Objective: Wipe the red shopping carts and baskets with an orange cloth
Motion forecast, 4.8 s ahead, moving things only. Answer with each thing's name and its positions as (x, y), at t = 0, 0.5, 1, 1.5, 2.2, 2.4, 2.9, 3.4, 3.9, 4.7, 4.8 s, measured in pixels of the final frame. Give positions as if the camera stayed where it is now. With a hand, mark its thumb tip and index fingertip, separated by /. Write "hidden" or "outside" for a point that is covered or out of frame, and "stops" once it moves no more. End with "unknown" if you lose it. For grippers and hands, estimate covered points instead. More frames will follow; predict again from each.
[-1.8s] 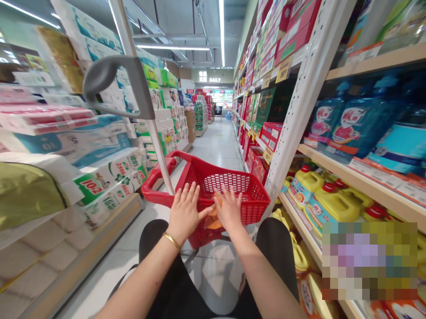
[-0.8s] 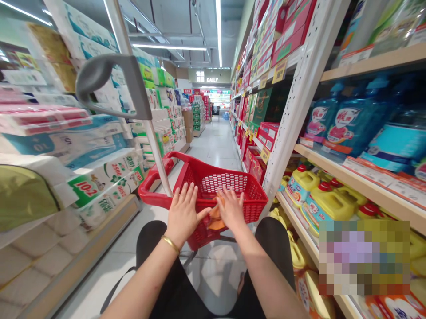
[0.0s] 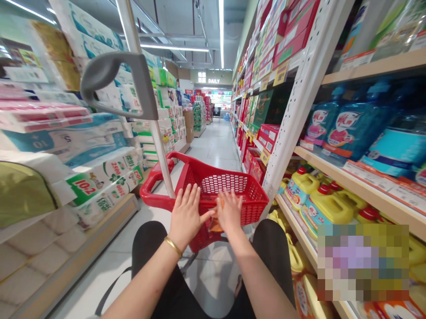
orange cloth: (218, 222) (209, 220) (229, 219) (230, 219) (219, 221) (244, 214) (242, 215) (243, 214) (244, 215) (226, 221) (224, 220)
left hand: (212, 210)/(200, 187) (213, 209)/(201, 186) (216, 209)/(204, 187) (214, 208)/(202, 188) (223, 207)/(212, 189) (227, 209)/(218, 192) (223, 210)/(217, 194) (223, 212)/(217, 194) (221, 212)/(215, 196) (229, 213)/(219, 190) (230, 212)/(218, 190)
right hand: (219, 198)/(220, 190) (212, 200)/(212, 189) (234, 199)/(233, 192) (235, 198)/(236, 190) (223, 201)/(222, 192) (251, 194)/(251, 190) (249, 197)/(249, 191) (250, 196)/(251, 191) (250, 196)/(250, 192) (228, 200)/(228, 193) (228, 201)/(227, 193)

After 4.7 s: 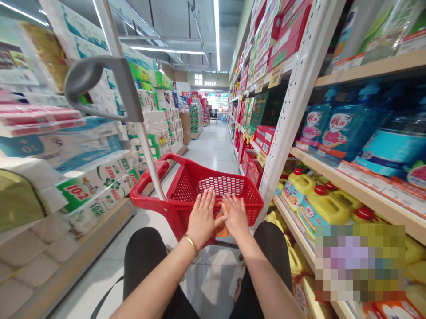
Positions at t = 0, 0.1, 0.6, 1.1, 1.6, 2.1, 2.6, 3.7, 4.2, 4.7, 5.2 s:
red shopping cart: (201, 199) (200, 199) (199, 199) (198, 198) (195, 200) (191, 198) (196, 198) (206, 201) stops
orange cloth: (223, 225) (221, 223) (220, 222) (235, 223) (222, 240) (211, 250) (218, 251) (215, 249) (207, 256) (209, 257) (208, 250)
left hand: (225, 217)/(215, 193) (227, 216)/(215, 193) (226, 216)/(215, 195) (217, 210)/(210, 192) (208, 206)/(212, 199) (206, 215)/(214, 203) (192, 217)/(208, 202) (204, 227)/(201, 211) (206, 232)/(207, 213) (214, 234)/(212, 213) (207, 229)/(206, 211)
right hand: (225, 204)/(225, 196) (224, 204)/(223, 196) (223, 203)/(222, 196) (242, 203)/(238, 203) (233, 218)/(229, 211) (221, 228)/(217, 218) (220, 230)/(215, 221) (221, 231)/(219, 220) (208, 235)/(207, 222) (210, 232)/(209, 220) (211, 230)/(211, 217)

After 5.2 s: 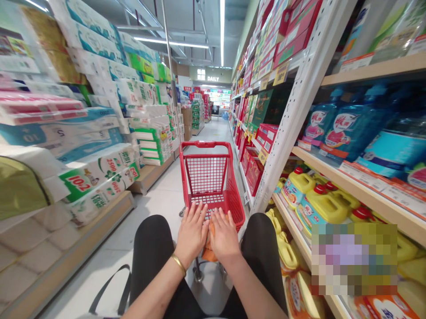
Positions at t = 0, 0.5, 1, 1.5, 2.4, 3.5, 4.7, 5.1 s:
orange cloth: (209, 243) (208, 241) (208, 238) (208, 237) (223, 230) (212, 230) (231, 226) (213, 231)
right hand: (212, 224)/(212, 212) (210, 223)/(210, 212) (210, 223)/(210, 211) (210, 224)/(210, 211) (224, 218)/(224, 205) (210, 223)/(209, 210) (230, 213)/(231, 203) (214, 223)/(213, 211)

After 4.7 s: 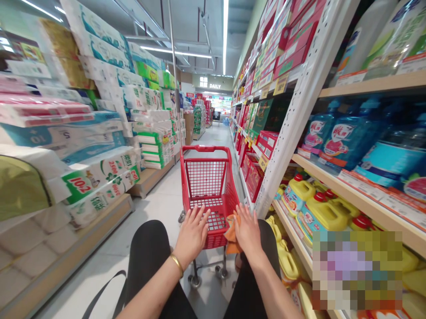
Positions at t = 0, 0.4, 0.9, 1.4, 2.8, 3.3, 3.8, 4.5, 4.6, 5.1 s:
orange cloth: (232, 232) (213, 237) (213, 236) (219, 232) (213, 237) (215, 235) (217, 233) (223, 236) (232, 232) (234, 229)
right hand: (231, 219)/(231, 208) (214, 228)/(213, 216) (212, 229)/(210, 217) (216, 227)/(215, 214) (211, 234)/(211, 219) (214, 231)/(215, 216) (216, 228)/(216, 215) (225, 225)/(224, 213) (235, 219)/(234, 209) (239, 217)/(239, 208)

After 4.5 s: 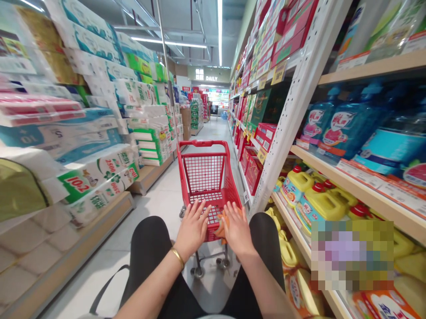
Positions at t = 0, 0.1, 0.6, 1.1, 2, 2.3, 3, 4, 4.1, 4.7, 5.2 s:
orange cloth: (222, 229) (231, 224) (233, 222) (232, 224) (226, 226) (212, 226) (227, 224) (221, 226) (231, 221) (229, 223) (228, 224)
right hand: (224, 218)/(223, 206) (233, 212)/(233, 202) (237, 210)/(237, 201) (236, 211)/(236, 202) (227, 215)/(227, 204) (211, 220)/(209, 209) (229, 212)/(228, 203) (222, 217)/(221, 206) (235, 210)/(235, 202) (233, 212)/(233, 203) (231, 212)/(231, 203)

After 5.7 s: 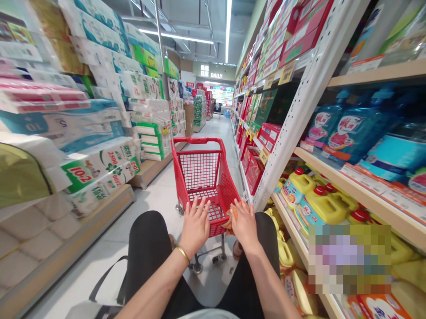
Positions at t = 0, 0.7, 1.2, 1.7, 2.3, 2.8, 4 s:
red shopping cart: (204, 189) (217, 196) (228, 195) (228, 198) (236, 227) (235, 217) (231, 216)
orange cloth: (230, 222) (228, 238) (229, 237) (232, 242) (244, 301) (244, 279) (239, 276)
left hand: (206, 218)/(211, 201) (200, 223)/(209, 202) (210, 215)/(216, 200) (210, 220)/(217, 205) (214, 261)/(226, 238) (231, 251)/(235, 230) (224, 251)/(231, 231)
right hand: (234, 210)/(231, 205) (232, 227)/(228, 230) (233, 228)/(230, 231) (235, 232)/(233, 236) (252, 284)/(245, 287) (249, 261)/(249, 247) (246, 256)/(247, 258)

